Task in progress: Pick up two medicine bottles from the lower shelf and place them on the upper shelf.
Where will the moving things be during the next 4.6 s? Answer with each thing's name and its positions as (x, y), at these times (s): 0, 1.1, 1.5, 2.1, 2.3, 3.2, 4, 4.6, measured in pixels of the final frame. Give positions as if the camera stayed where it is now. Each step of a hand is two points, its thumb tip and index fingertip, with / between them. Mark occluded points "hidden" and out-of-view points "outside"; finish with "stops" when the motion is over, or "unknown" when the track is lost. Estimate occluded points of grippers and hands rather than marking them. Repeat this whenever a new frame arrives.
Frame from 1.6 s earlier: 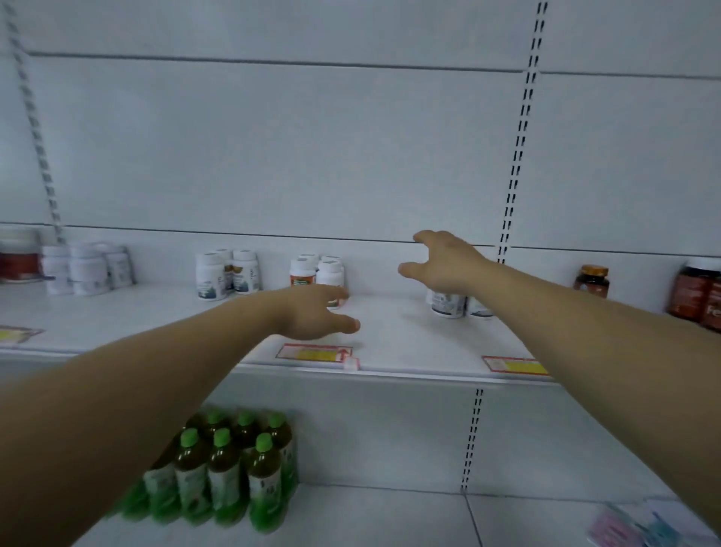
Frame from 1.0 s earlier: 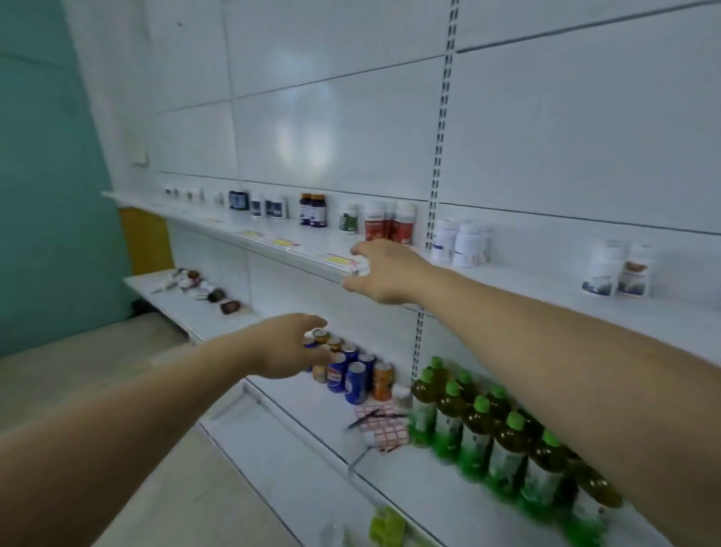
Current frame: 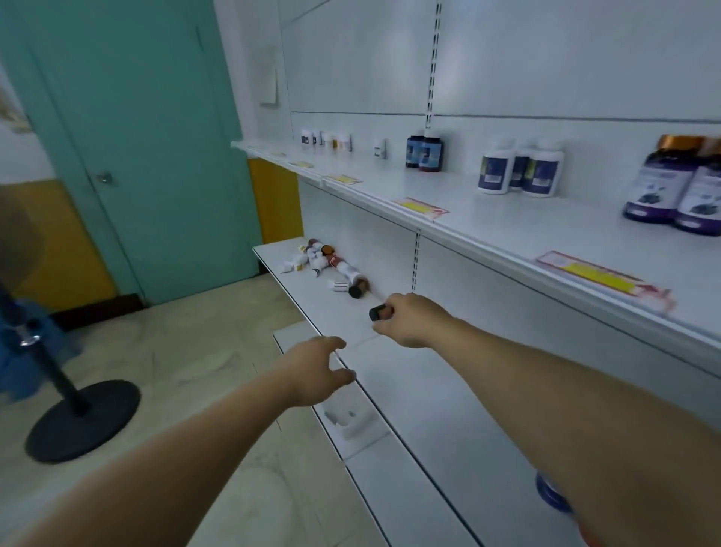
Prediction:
brown bottle with gold cap: (380, 312) (376, 305) (361, 316) (272, 239) (249, 229) hidden hidden hidden
brown bottle with gold cap: (358, 289) (351, 277) (350, 295) (262, 225) (246, 212) hidden hidden hidden
left hand: (357, 367)/(346, 336) (351, 286)/(354, 282) (347, 303)/(355, 295) (254, 209)/(279, 221) (239, 196)/(259, 198) unknown
right hand: (374, 322)/(388, 306) (364, 306)/(379, 302) (353, 317)/(365, 316) (258, 226)/(275, 231) (223, 207)/(255, 216) unknown

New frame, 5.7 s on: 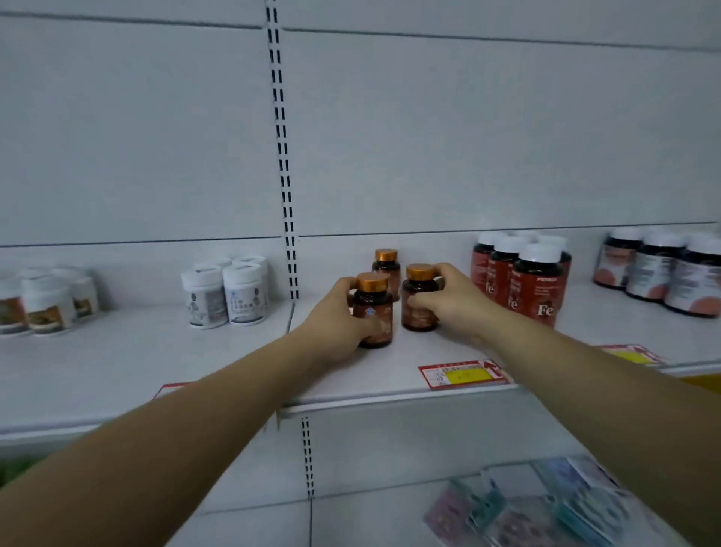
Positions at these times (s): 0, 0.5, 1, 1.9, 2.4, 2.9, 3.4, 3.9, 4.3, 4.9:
brown bottle with gold cap: (420, 298) (425, 277) (425, 271) hidden hidden hidden hidden hidden hidden hidden
brown bottle with gold cap: (373, 310) (400, 287) (415, 280) hidden hidden hidden hidden hidden hidden hidden
left hand: (384, 320)/(372, 279) (409, 302)/(388, 268) (414, 300)/(379, 260) unknown
right hand: (406, 299)/(416, 273) (408, 286)/(420, 265) (410, 281)/(420, 258) unknown

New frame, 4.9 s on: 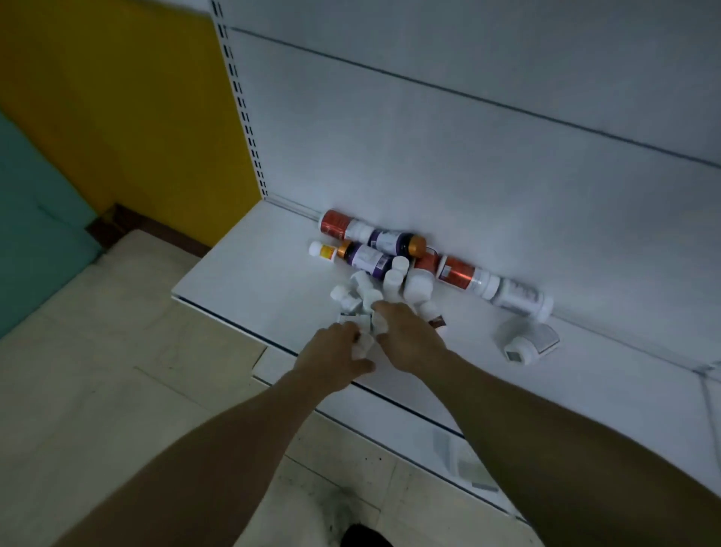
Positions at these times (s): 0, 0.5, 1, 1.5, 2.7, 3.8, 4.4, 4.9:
small white bottle with yellow label: (360, 342) (329, 332) (309, 468) hidden hidden hidden hidden hidden
small white bottle with yellow label: (380, 321) (411, 341) outside hidden hidden hidden hidden hidden
left hand: (374, 361)/(359, 335) (321, 329)/(345, 302) (300, 345)/(323, 348) unknown
right hand: (375, 329)/(371, 311) (427, 310)/(418, 304) outside/(565, 460) unknown

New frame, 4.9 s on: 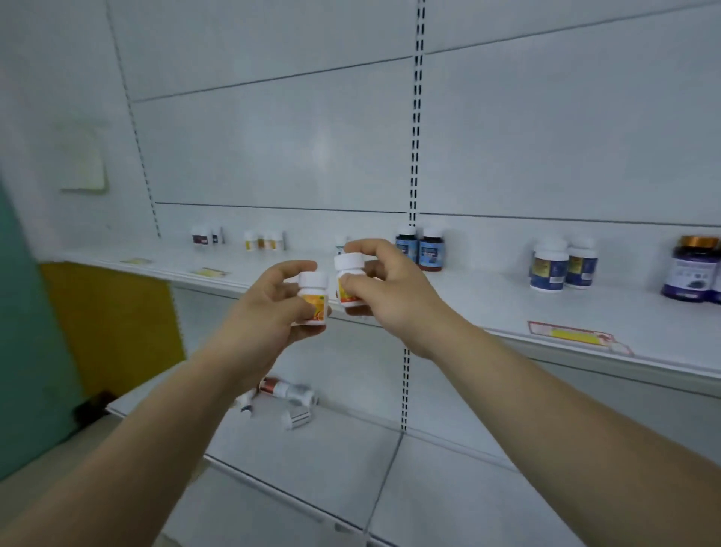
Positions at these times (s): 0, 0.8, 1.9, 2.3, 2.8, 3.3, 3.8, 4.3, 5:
small white bottle with yellow label: (312, 298) (233, 253) (250, 236) stops
small white bottle with yellow label: (350, 279) (261, 252) (266, 237) stops
small white bottle with yellow label: hidden (199, 397) (199, 397) (199, 397) (199, 397) (199, 397) (203, 402) (116, 335) (102, 258)
small white bottle with maroon label: hidden (197, 408) (197, 408) (197, 408) (197, 408) (197, 408) (199, 404) (137, 342) (126, 260)
left hand: (311, 310)/(322, 268) (232, 255)/(235, 235) (241, 242)/(251, 227) (146, 273)/(160, 258) (126, 380)/(140, 366) (178, 393)/(197, 379) (200, 403)/(210, 393) (117, 326)/(122, 321) (101, 259)/(104, 239)
right hand: (340, 277)/(340, 249) (251, 251)/(256, 238) (251, 236)/(272, 222) (159, 255)/(180, 239) (133, 342)/(153, 331) (192, 402)/(203, 393) (200, 404)/(203, 400) (144, 328)/(141, 326) (128, 245)/(118, 241)

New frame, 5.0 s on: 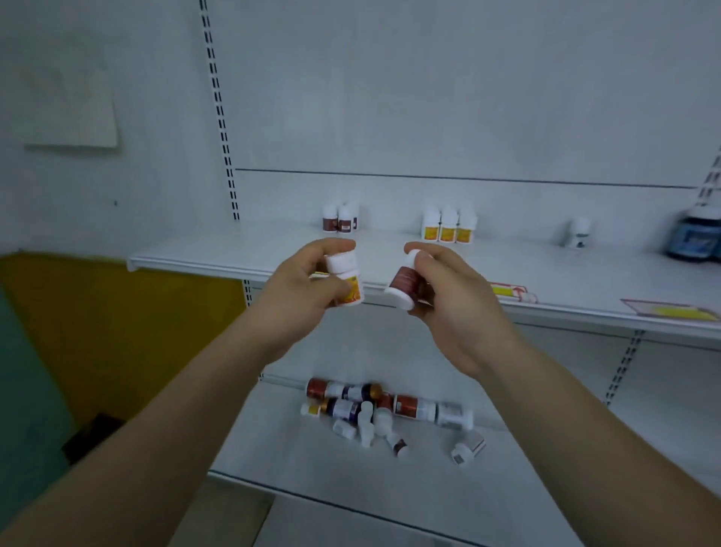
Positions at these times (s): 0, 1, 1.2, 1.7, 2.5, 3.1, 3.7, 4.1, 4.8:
small white bottle with yellow label: (345, 279) (298, 232) (298, 232) (427, 235) (432, 227) stops
small white bottle with maroon label: (406, 282) (327, 219) stops
small white bottle with yellow label: (366, 434) (366, 434) (366, 434) (366, 434) (366, 434) (366, 434) (368, 434) (325, 401) (279, 251)
small white bottle with maroon label: (398, 445) (398, 445) (398, 445) (398, 445) (398, 445) (398, 445) (400, 443) (361, 412) (342, 251)
left hand: (346, 281)/(357, 244) (300, 237)/(306, 214) (303, 237)/(309, 215) (428, 243)/(430, 220) (363, 305)/(358, 272) (346, 452)/(344, 419) (370, 434)/(370, 422) (317, 389)/(330, 379) (278, 249)/(291, 228)
right hand: (413, 254)/(398, 248) (318, 221)/(333, 207) (324, 219)/(345, 207) (454, 252)/(474, 248) (376, 264)/(394, 240) (377, 435)/(393, 421) (396, 447)/(403, 446) (346, 421)/(355, 389) (338, 238)/(339, 224)

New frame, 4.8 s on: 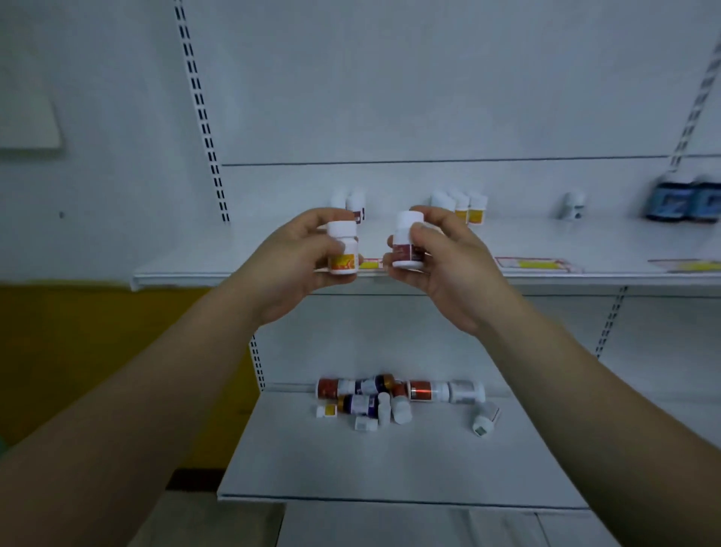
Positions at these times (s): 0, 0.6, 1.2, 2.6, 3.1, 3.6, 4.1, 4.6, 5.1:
small white bottle with yellow label: (342, 247) (333, 229) (444, 229) (464, 214) stops
small white bottle with maroon label: (409, 240) (357, 213) stops
small white bottle with yellow label: (327, 411) (327, 411) (327, 411) (327, 411) (327, 411) (329, 416) (326, 410) (326, 304) (337, 227)
small white bottle with green label: (365, 424) (365, 424) (365, 424) (365, 424) (365, 424) (365, 427) (363, 410) (392, 301) (410, 226)
left hand: (339, 246)/(355, 222) (339, 234)/(339, 210) (446, 235)/(446, 210) (343, 358)/(343, 332) (323, 419)/(312, 401) (324, 417)/(323, 405) (319, 410)/(324, 400) (315, 286)/(330, 269) (343, 234)/(349, 210)
right hand: (406, 228)/(405, 212) (354, 221)/(361, 200) (485, 235)/(499, 231) (383, 292)/(388, 265) (359, 402)/(362, 396) (369, 425)/(367, 425) (370, 394)/(362, 392) (401, 278)/(389, 267) (399, 220)/(392, 198)

